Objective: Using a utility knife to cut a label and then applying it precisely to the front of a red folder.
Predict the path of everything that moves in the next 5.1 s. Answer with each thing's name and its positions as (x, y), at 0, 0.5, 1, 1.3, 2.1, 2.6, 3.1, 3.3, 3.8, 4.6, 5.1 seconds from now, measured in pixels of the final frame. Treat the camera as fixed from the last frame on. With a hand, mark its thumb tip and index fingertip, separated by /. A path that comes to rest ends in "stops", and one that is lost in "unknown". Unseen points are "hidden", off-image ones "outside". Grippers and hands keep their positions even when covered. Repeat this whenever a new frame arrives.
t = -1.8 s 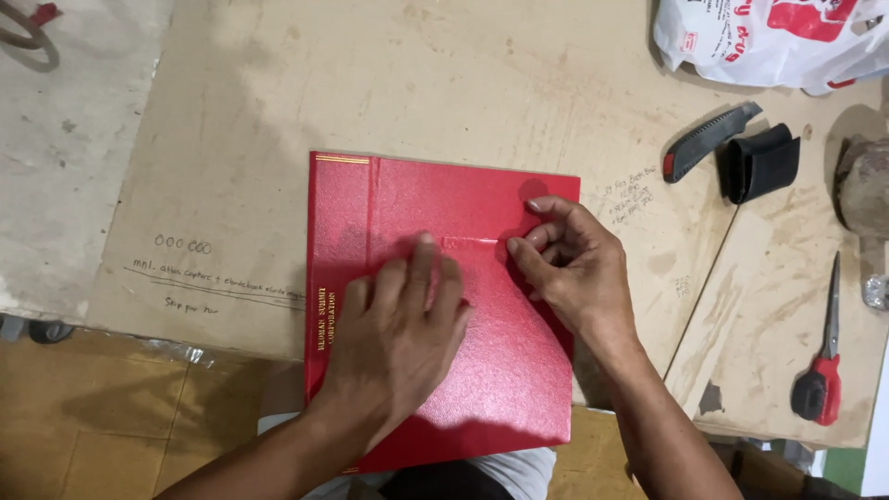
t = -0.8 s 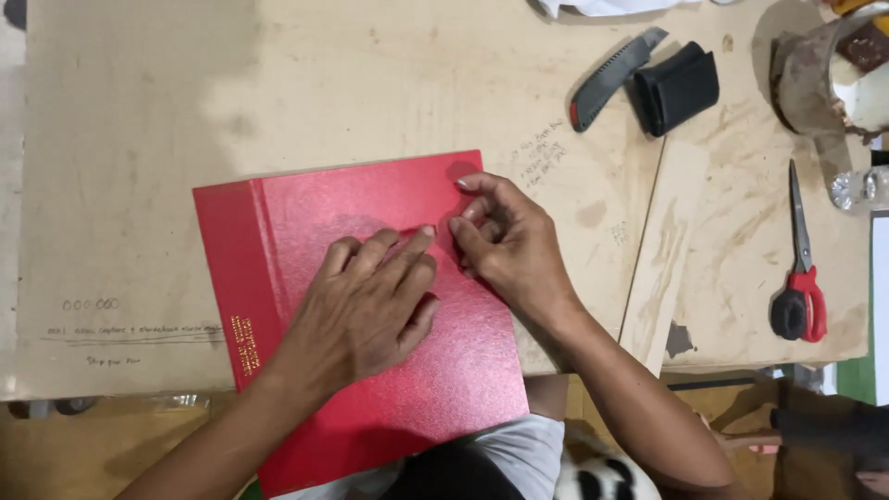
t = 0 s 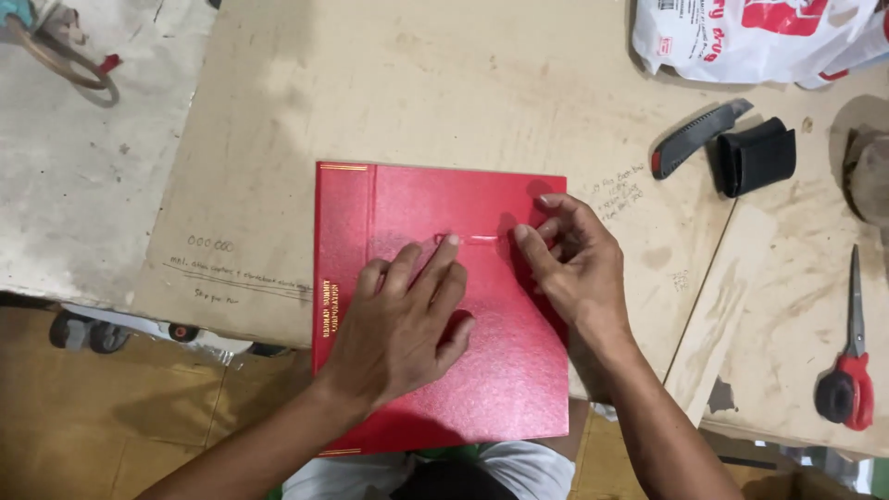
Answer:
red hardcover folder: (440, 308) (439, 307) (437, 305) (435, 307) (435, 309) (438, 326) (430, 327) (441, 332) (460, 364) (459, 367) (454, 349)
left hand: (469, 316)/(454, 271) (470, 315)/(453, 259) (490, 311)/(494, 255) (491, 309)/(485, 259) (450, 319)/(425, 274) (453, 348)/(422, 315) (383, 272)/(313, 197) (385, 276)/(252, 185) (400, 294)/(291, 224) (466, 314)/(305, 211) (402, 287)/(411, 248)
right hand: (521, 228)/(534, 200) (509, 231)/(535, 196) (509, 230)/(532, 196) (502, 231)/(537, 194) (478, 306)/(495, 234) (533, 351)/(567, 307) (513, 369)/(571, 353) (528, 377)/(596, 337) (549, 333)/(647, 253) (543, 327)/(604, 255) (552, 304)/(653, 246)

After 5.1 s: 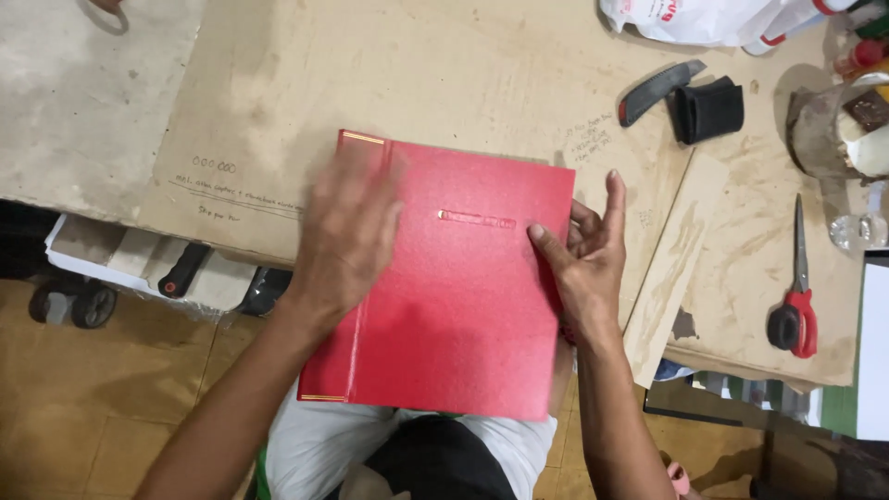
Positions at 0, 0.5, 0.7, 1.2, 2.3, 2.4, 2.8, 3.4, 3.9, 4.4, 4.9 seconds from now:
left hand: (394, 209)/(402, 168) (431, 276)/(462, 234) (432, 273)/(460, 228) (434, 266)/(455, 226) (431, 262)/(456, 233) (432, 272)/(462, 238) (440, 275)/(462, 222) (440, 277)/(464, 222) (469, 288)/(504, 238) (472, 291)/(506, 230) (463, 290)/(496, 234)
right hand: (531, 230)/(619, 175) (528, 231)/(598, 188) (526, 230)/(591, 187) (528, 232)/(590, 190) (505, 227)/(592, 176) stops

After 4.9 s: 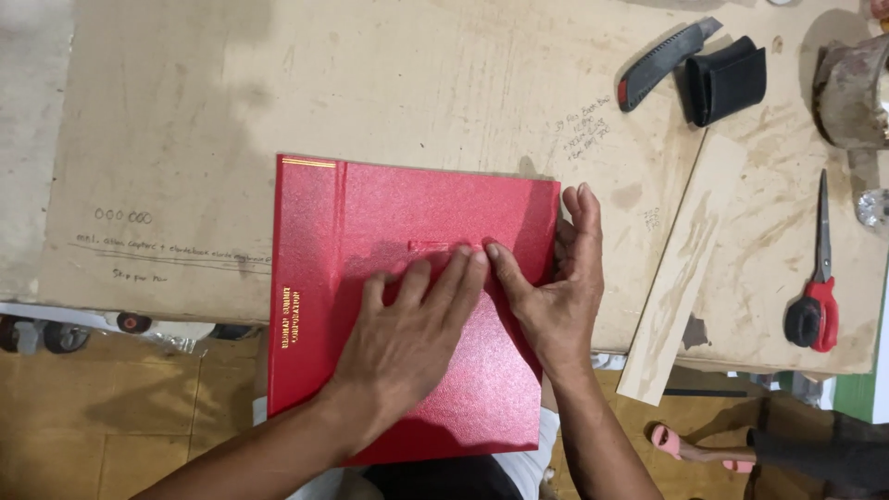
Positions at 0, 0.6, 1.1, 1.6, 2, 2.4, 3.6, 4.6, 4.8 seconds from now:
red and black scissors: (820, 285) (820, 285) (820, 285) (820, 285) (820, 285) (820, 285) (820, 285) (810, 307) (799, 338)
left hand: (445, 321)/(477, 256) (436, 308)/(436, 243) (427, 307)/(418, 245) (419, 305)/(397, 236) (437, 311)/(459, 247) (416, 310)/(404, 238) (415, 309)/(419, 245) (372, 410)/(314, 345) (369, 420)/(361, 376)
right hand: (491, 248)/(583, 190) (494, 247)/(589, 183) (451, 300)/(454, 245) (487, 321)/(509, 246) (467, 310)/(484, 246) (473, 312)/(498, 243) (474, 310)/(496, 243) (800, 328)/(834, 314) (794, 370)/(841, 355)

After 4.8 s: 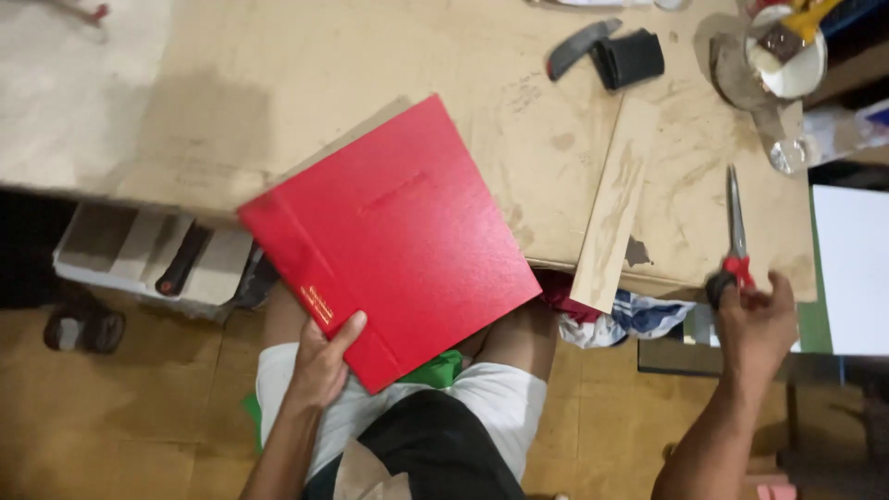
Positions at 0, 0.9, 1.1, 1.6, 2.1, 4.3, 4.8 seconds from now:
red hardcover folder: (393, 243) (445, 300) (461, 305) (454, 315) (457, 316) (394, 164) (394, 164)
red and black scissors: (736, 262) (638, 369) (641, 378) (654, 394) (655, 389) (695, 219) (695, 219)
left hand: (362, 315)/(358, 288) (352, 410)/(358, 352) (362, 410)/(365, 353) (365, 408)/(370, 367) (365, 414)/(372, 363) unknown
right hand: (735, 289)/(774, 272) (595, 396)/(667, 337) (592, 406)/(671, 352) (601, 421)/(678, 360) (603, 423)/(681, 361) (494, 63)/(513, 28) (497, 61)/(516, 32)

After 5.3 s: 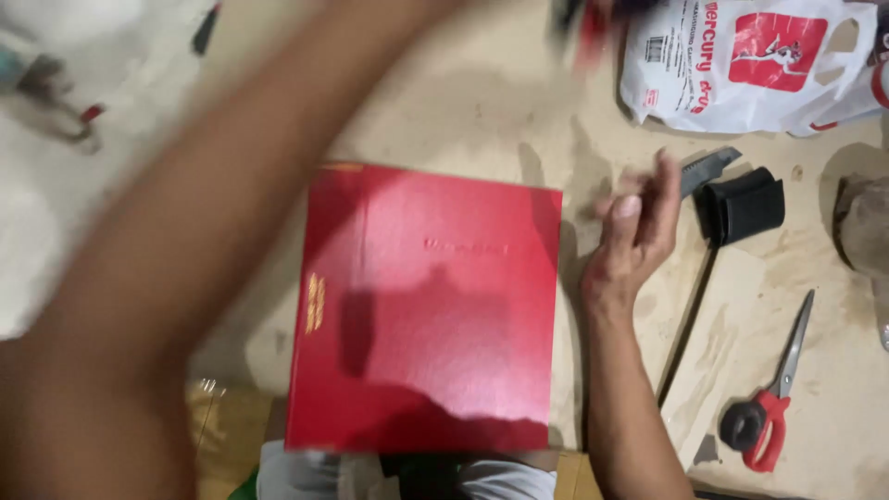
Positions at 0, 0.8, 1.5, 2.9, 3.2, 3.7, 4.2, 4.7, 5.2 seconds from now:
red hardcover folder: (428, 311) (411, 368) (389, 359) (386, 360) (392, 362) stops
black, orange and red rag: (590, 28) (586, 339) (490, 329) (462, 291) (507, 280) (518, 389) (458, 288) (478, 334) (545, 280)
left hand: (666, 30)/(664, 22) (437, 340)/(456, 266) (463, 311)/(474, 240) (424, 284)/(448, 231) (434, 290)/(447, 233) (442, 291)/(446, 228) (432, 289)/(445, 230) (422, 285)/(447, 229) (431, 292)/(440, 230)
right hand: (628, 200)/(666, 157) (582, 391)/(588, 360) (513, 394)/(492, 351) (468, 327)/(446, 303) (496, 330)/(488, 306) (542, 458)/(512, 418) (482, 347)/(470, 341) (492, 375)/(479, 365) (519, 318)/(542, 296)

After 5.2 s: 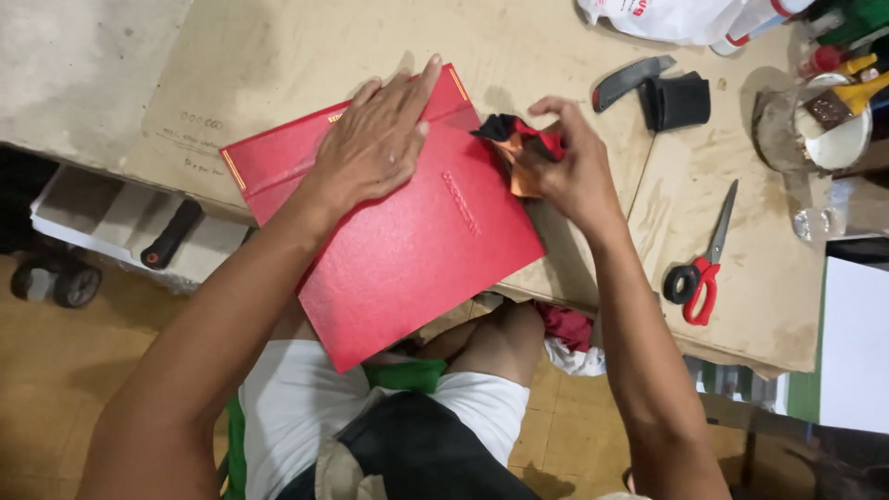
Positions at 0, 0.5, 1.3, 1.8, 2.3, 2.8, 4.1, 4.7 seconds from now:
red hardcover folder: (386, 212) (385, 211) (383, 208) (385, 213) (394, 276) (386, 312) (384, 391) (391, 381)
black, orange and red rag: (520, 149) (481, 241) (445, 127) (537, 287) (604, 200) stops
left hand: (423, 129)/(433, 62) (443, 148)/(435, 69) (393, 139)/(432, 59) (435, 144)/(406, 65) (359, 249)/(260, 192) (323, 329)/(269, 282) (300, 429)/(247, 366) (286, 446)/(236, 367)
right hand: (498, 152)/(517, 127) (489, 249)/(482, 236) (468, 155)/(441, 126) (539, 310)/(536, 286) (574, 278)/(591, 272) (470, 347)/(466, 341) (488, 409)/(483, 405) (500, 412)/(491, 377)

